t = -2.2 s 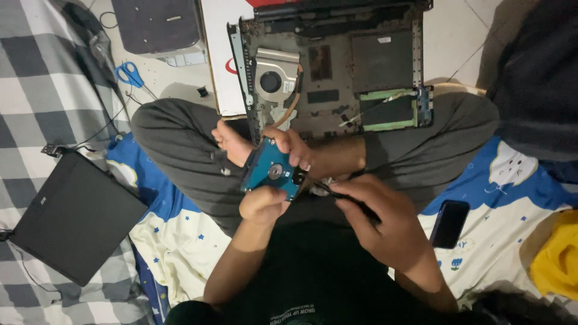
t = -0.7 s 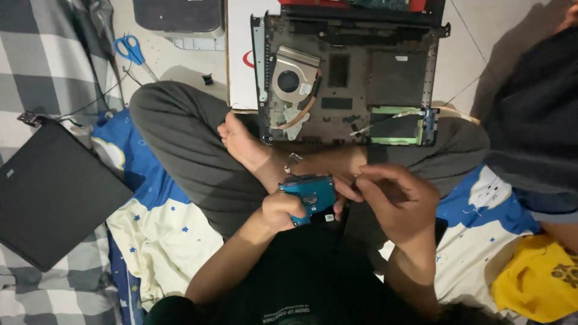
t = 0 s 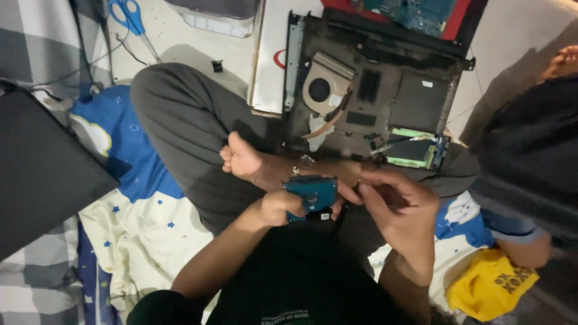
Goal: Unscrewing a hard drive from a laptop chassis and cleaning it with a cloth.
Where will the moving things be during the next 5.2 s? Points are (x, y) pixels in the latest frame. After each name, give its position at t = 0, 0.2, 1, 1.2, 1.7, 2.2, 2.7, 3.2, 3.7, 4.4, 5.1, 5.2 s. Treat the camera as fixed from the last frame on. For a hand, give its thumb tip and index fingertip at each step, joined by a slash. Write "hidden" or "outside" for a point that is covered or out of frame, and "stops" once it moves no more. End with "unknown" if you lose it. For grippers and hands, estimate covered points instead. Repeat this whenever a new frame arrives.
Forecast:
silver laptop hard drive: (311, 199) (284, 182) (211, 120) (189, 105) (187, 101) (198, 105) (260, 161) (202, 153) (211, 154) (321, 195) (299, 193) (293, 191)
small blue circuit board: (311, 194) (283, 177) (209, 115) (186, 102) (184, 97) (194, 102) (256, 157) (196, 150) (205, 151) (320, 191) (297, 189) (292, 187)
thin black screwdriver: (340, 218) (297, 194) (200, 116) (171, 96) (165, 83) (200, 89) (311, 161) (299, 185) (262, 182) hidden hidden hidden
tiny screw: (359, 181) (330, 162) hidden hidden hidden hidden hidden hidden hidden hidden hidden hidden
left hand: (291, 214)/(346, 196) (266, 210)/(320, 177) (202, 130)/(245, 89) (178, 114)/(223, 79) (178, 112)/(218, 74) (187, 119)/(224, 71) (255, 169)/(283, 126) (198, 161)/(208, 113) (199, 159)/(223, 107) (299, 161)/(347, 161) (285, 167)/(300, 166) (280, 168)/(294, 164)
right hand: (364, 183)/(364, 175) (340, 167)/(338, 157) (249, 40)/(250, 42) outside outside (236, 116)/(242, 101) (316, 173)/(321, 163) (300, 189)/(302, 182) (272, 191)/(276, 181) (364, 196)/(365, 187) (315, 210)/(316, 190) (310, 208)/(311, 188)

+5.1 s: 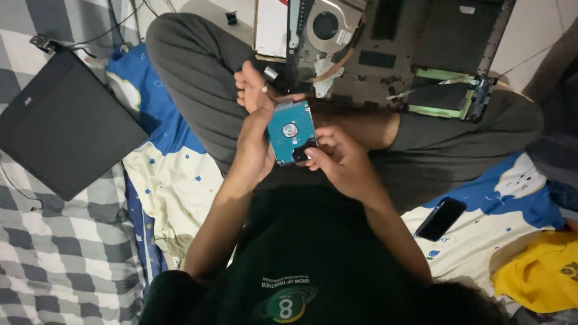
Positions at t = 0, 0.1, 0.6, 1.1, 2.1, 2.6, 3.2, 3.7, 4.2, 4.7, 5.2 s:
silver laptop hard drive: (292, 134) (286, 131) (310, 127) (338, 142) (344, 147) (342, 155) (348, 154) (338, 141) (308, 112) (349, 94) (380, 73)
small blue circuit board: (290, 129) (284, 127) (311, 123) (337, 138) (343, 143) (344, 151) (399, 145) (432, 135) (458, 100) (459, 93) (448, 95)
left hand: (273, 102)/(292, 103) (269, 104)/(287, 102) (282, 98)/(335, 92) (313, 108)/(358, 106) (325, 114)/(367, 110) (328, 127)/(360, 119) (339, 131)/(372, 114) (338, 136)/(360, 100) (306, 95)/(327, 85) (342, 98)/(349, 78) (371, 83)/(370, 53)
right hand: (310, 152)/(313, 133) (304, 150)/(308, 131) (330, 147)/(334, 139) (338, 168)/(373, 113) (348, 166)/(380, 124) (374, 151)/(382, 135) (434, 139)/(443, 130) (472, 134)/(483, 127) (470, 118)/(489, 121) (465, 121)/(475, 119) (458, 125)/(466, 123)

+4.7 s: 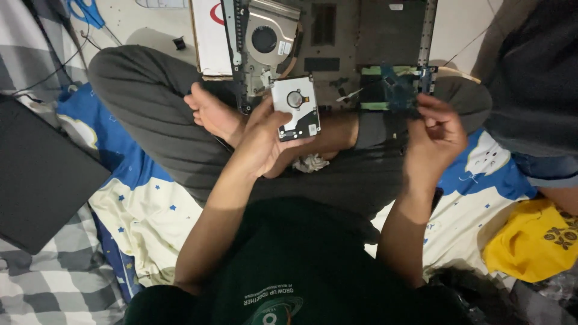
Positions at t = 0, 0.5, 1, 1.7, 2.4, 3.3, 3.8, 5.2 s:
silver laptop hard drive: (295, 107) (315, 86) (326, 76) stops
small blue circuit board: (400, 90) (391, 93) (391, 109) (285, 147) (289, 152) (289, 140) (301, 151) (271, 129)
crumpled white cloth: (310, 163) (310, 163) (310, 163) (310, 163) hidden (315, 143) (317, 135) (280, 154)
left hand: (290, 112)/(295, 92) (312, 95)/(308, 66) (297, 102)/(302, 79) (275, 119)/(316, 111) (276, 120)/(318, 114) (289, 112)/(314, 102) (299, 111)/(328, 99) (244, 103)/(282, 82)
right hand: (412, 116)/(419, 113) (407, 120)/(412, 118) (394, 116)/(406, 114) (330, 149)/(329, 143) (271, 134)/(273, 127) (331, 151)/(334, 136) (315, 142)/(317, 129) (288, 160)/(276, 151)

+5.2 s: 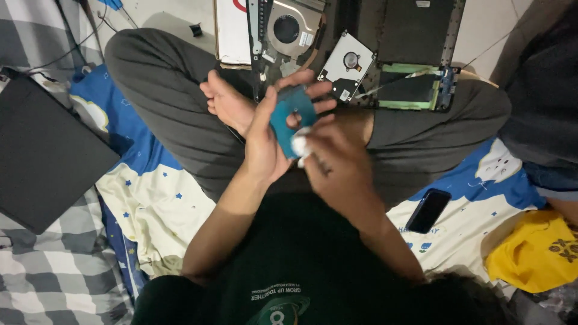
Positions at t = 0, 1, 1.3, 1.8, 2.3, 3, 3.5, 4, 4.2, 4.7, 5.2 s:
small blue circuit board: (294, 119) (302, 132) (310, 135) (326, 136) (313, 132) (312, 135) (316, 129) (308, 130) (306, 130) (309, 130) (326, 136)
crumpled white cloth: (302, 145) (331, 141) (331, 145) (331, 141) (306, 152) (311, 152) (313, 159) (317, 152) (320, 151) (313, 158) (316, 156)
left hand: (270, 90)/(308, 72) (278, 106)/(316, 84) (289, 107)/(324, 89) (314, 113)/(352, 92) (282, 107)/(343, 97) (292, 103)/(337, 90) (296, 98)/(342, 87) (288, 92)/(332, 85) (286, 91)/(330, 85) (292, 94)/(335, 88) (298, 109)/(361, 105)
right hand: (307, 152)/(296, 143) (326, 146)/(323, 141) (325, 149)/(323, 145) (331, 140)/(326, 134) (317, 150)/(308, 147) (320, 159)/(310, 152) (320, 161)/(316, 156) (328, 157)/(316, 153) (332, 161)/(316, 155) (322, 159)/(311, 158) (333, 147)/(318, 147)

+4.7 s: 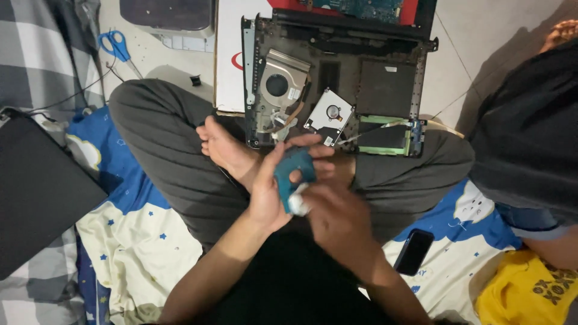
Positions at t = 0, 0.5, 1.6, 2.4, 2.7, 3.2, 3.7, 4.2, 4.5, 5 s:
small blue circuit board: (294, 175) (310, 181) (292, 176) (314, 167) (316, 170) (278, 169) (301, 190) (315, 201) (317, 206) (303, 196)
crumpled white cloth: (298, 201) (301, 199) (291, 214) (341, 200) (341, 206) (336, 201) (353, 199) (356, 195) (353, 198) (345, 191)
left hand: (280, 144)/(317, 140) (285, 157)/(340, 154) (268, 140)/(310, 139) (289, 156)/(299, 119) (302, 164)/(294, 115) (280, 165)/(296, 123) (311, 187)/(334, 160) (345, 213)/(342, 175) (354, 223)/(349, 179) (347, 209)/(336, 170)
right hand: (306, 202)/(296, 201) (316, 191)/(303, 191) (298, 214)/(288, 213) (333, 197)/(339, 193) (340, 198)/(340, 190) (339, 201)/(345, 174) (363, 185)/(353, 176) (370, 178)/(369, 186) (366, 179)/(373, 199) (353, 192)/(352, 174)

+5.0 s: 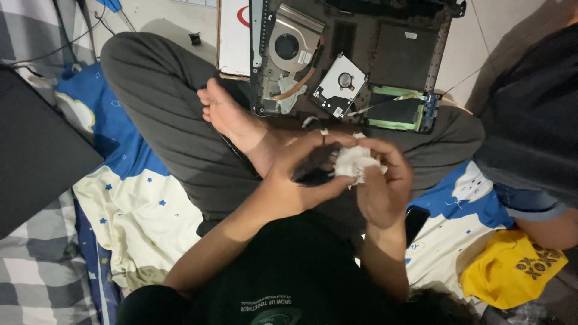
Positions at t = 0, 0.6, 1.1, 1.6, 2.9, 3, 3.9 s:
small blue circuit board: (316, 165) (314, 158) (315, 155) (315, 152) (329, 163) stops
crumpled white cloth: (355, 163) (352, 164) (355, 169) (360, 174) stops
left hand: (361, 181)/(354, 139) (353, 185)/(355, 137) (356, 173)/(360, 139) (349, 165)/(355, 136) (332, 176)/(360, 140) (333, 175)/(361, 140) (337, 177)/(362, 146)
right hand: (364, 165)/(363, 145) (332, 183)/(337, 162) (334, 180)/(348, 161) (340, 177)/(353, 167) (341, 170)/(346, 166) (339, 169)/(344, 169) (338, 168)/(344, 171)

